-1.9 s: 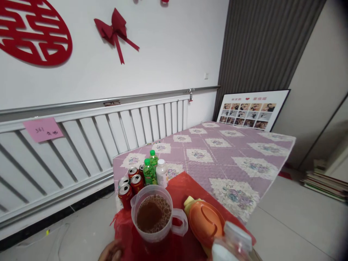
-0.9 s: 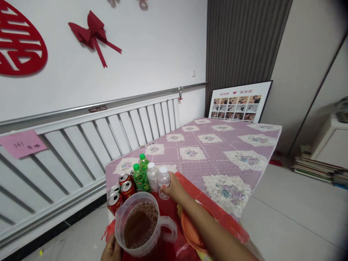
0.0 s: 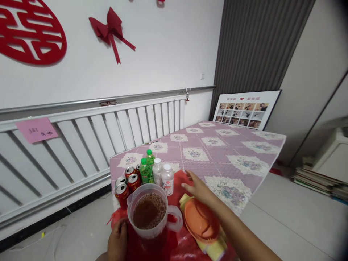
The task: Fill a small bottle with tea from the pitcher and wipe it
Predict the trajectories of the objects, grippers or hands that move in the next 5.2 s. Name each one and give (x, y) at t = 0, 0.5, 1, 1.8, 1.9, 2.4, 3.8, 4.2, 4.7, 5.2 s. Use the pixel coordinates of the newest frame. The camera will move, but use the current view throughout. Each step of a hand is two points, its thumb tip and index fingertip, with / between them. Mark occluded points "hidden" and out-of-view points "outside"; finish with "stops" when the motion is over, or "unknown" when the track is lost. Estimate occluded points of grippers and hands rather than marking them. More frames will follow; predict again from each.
orange pitcher lid: (202, 220) (203, 220) (213, 201) (223, 204) (221, 202) (221, 202) (221, 202) (222, 204) (224, 205) (227, 203)
yellow cloth: (211, 244) (211, 244) (211, 244) (211, 244) (211, 244) (194, 218) (206, 232) stops
right hand: (182, 184)/(183, 171) (210, 207)/(209, 209) (223, 201)/(223, 203) (236, 206)/(234, 206) (239, 206)/(238, 205) (196, 223)/(194, 205) (214, 213)/(213, 203) (235, 207)/(238, 210) (236, 209)/(236, 212) (240, 211)/(244, 214)

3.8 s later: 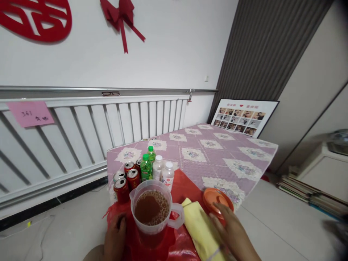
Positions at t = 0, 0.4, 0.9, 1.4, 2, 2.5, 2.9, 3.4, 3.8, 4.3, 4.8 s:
orange pitcher lid: (217, 202) (219, 204) (221, 206) (226, 204) (191, 177) (154, 192) (153, 196) (154, 197) (149, 197) stops
right hand: (213, 213)/(212, 203) (232, 208)/(233, 210) (233, 209)/(232, 213) (238, 212)/(241, 215) (205, 188)/(206, 181) (172, 203)/(162, 196) (167, 203)/(161, 199) (171, 211)/(160, 203) (150, 211)/(148, 187) (140, 217)/(138, 199) (143, 221)/(139, 199)

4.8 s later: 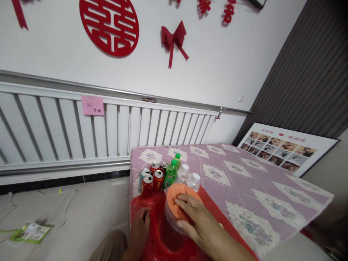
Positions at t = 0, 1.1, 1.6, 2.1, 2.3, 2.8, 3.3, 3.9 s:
clear plastic pitcher of tea: (176, 223) (180, 222) (182, 219) (181, 220) stops
left hand: (148, 213)/(151, 210) (177, 237)/(160, 188) (173, 214)/(163, 192) (173, 216)/(167, 196) (178, 221)/(168, 199) (187, 228)/(167, 194) (184, 227)/(166, 195) (188, 238)/(169, 195)
right hand: (179, 220)/(174, 200) (194, 203)/(190, 190) (173, 217)/(170, 200) (171, 220)/(173, 209) (172, 222)/(178, 216) (177, 214)/(185, 221) (183, 204)/(184, 193) (186, 198)/(183, 190)

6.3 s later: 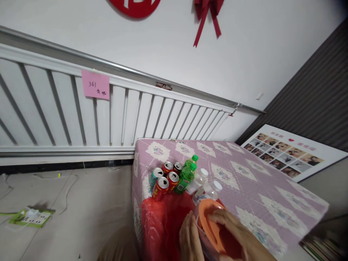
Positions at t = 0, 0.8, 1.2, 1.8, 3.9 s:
orange pitcher lid: (219, 228) (220, 231) (219, 230) (219, 232) (221, 235)
clear plastic pitcher of tea: (209, 242) (210, 246) (210, 245) (210, 248) (217, 252)
left hand: (219, 258)/(192, 220) outside/(190, 213) outside/(191, 214) outside/(190, 214) (214, 245)/(203, 224)
right hand: (218, 258)/(209, 218) (215, 232)/(205, 211) (214, 227)/(206, 211) (215, 229)/(206, 211) (221, 235)/(208, 216)

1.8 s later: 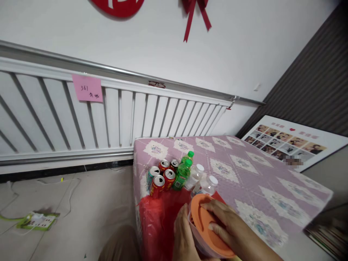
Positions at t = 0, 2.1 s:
left hand: (212, 258)/(184, 209) (206, 238)/(196, 218)
right hand: (208, 222)/(200, 205) (213, 228)/(201, 210)

